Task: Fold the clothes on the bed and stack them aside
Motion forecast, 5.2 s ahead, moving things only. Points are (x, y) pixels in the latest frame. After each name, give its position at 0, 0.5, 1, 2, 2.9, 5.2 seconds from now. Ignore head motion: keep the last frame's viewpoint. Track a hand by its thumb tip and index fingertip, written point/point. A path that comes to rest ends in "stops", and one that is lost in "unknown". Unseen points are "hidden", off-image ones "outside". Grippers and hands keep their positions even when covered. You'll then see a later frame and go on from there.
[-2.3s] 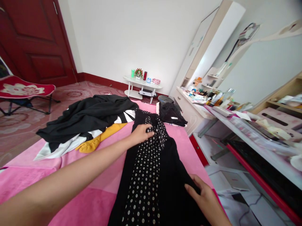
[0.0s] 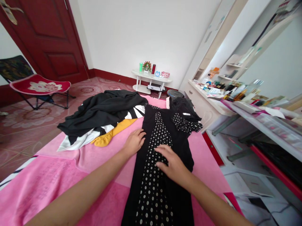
black top with polka-dot sleeves: (164, 157) (162, 160) (161, 159) (162, 151) (160, 152) (162, 153)
left hand: (144, 138)/(147, 134) (144, 141)/(149, 138) (145, 138)/(148, 138) (152, 115)/(151, 114) (143, 144)/(147, 139) (149, 132)/(152, 128)
right hand: (161, 163)/(155, 151) (193, 173)/(192, 173) (214, 165)/(206, 164) unknown

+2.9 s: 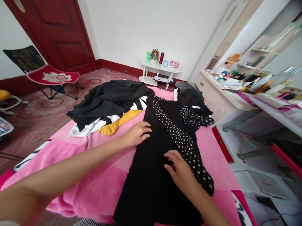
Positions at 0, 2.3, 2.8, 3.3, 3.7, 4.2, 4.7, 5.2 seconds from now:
black top with polka-dot sleeves: (165, 144) (168, 146) (167, 150) (165, 149) (167, 147) (168, 152) (166, 155) (165, 153)
left hand: (148, 135)/(153, 131) (155, 123)/(158, 119) (161, 111)/(160, 107) (159, 99)/(157, 103) (148, 132)/(149, 122) (136, 170)/(144, 159) (141, 166)/(144, 161) (124, 194)/(147, 196)
right hand: (168, 165)/(163, 157) (199, 114)/(200, 115) (204, 149)/(203, 144) (183, 147)/(179, 131) (171, 184)/(159, 160) (163, 179)/(160, 177) (164, 214)/outside (170, 200)/(151, 196)

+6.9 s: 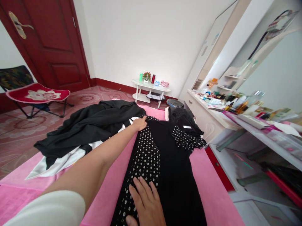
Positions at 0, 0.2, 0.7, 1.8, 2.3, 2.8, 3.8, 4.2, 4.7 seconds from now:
black top with polka-dot sleeves: (160, 173) (160, 172) (161, 184) (160, 178) (157, 194) (159, 190) (150, 182) (151, 177) (151, 165)
left hand: (146, 122)/(147, 118) (150, 123)/(147, 117) (158, 161)/(159, 152) (155, 172)/(158, 160) (147, 165)/(151, 155) (151, 138)/(153, 128) (137, 119)/(139, 116) (156, 155)/(159, 149) (153, 145)/(157, 138)
right hand: (130, 216)/(129, 187) (130, 217)/(129, 187) (131, 223)/(130, 197) (180, 113)/(178, 117) outside/(160, 212) outside unknown

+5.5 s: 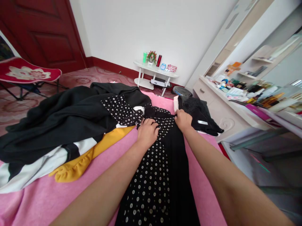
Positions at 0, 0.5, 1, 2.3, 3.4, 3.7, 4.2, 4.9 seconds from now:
black top with polka-dot sleeves: (160, 163) (159, 174) (159, 202) (163, 203) (165, 221) outside (157, 187) (156, 177)
left hand: (158, 128)/(160, 126) (160, 130)/(159, 126) (165, 152)/(164, 146) (161, 151)/(161, 148) outside outside (173, 165)/(175, 153) (116, 108)/(112, 100)
right hand: (177, 115)/(176, 114) (168, 135)/(169, 126) (200, 210)/(194, 198) outside unknown

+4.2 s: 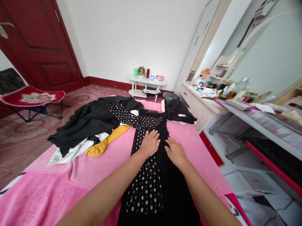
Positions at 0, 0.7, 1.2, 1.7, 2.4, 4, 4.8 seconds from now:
black top with polka-dot sleeves: (151, 157) (151, 154) (152, 165) (151, 160) (153, 151) (152, 148) (152, 158)
left hand: (159, 141)/(160, 135) (119, 112)/(116, 107) (159, 123)/(156, 124) outside (155, 140)/(156, 131) (154, 136)/(151, 129) (156, 144)/(152, 132)
right hand: (166, 147)/(165, 141) (157, 144)/(159, 137) (164, 141)/(162, 138) (164, 142)/(164, 137) (165, 123)/(163, 121) (159, 118)/(161, 116) (167, 152)/(161, 140)

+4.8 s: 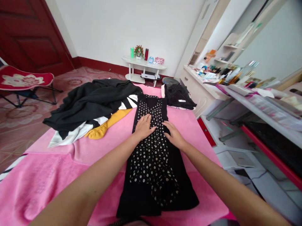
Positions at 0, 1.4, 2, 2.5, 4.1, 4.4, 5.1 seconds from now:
black top with polka-dot sleeves: (152, 139) (155, 142) (154, 141) (154, 140) hidden (152, 130) (152, 141)
left hand: (156, 127)/(152, 116) (159, 179)/(159, 181) (155, 157)/(158, 156) (155, 174)/(157, 174) unknown
right hand: (167, 134)/(162, 123) (178, 175)/(172, 170) (173, 154)/(172, 148) (175, 158)/(176, 154) unknown

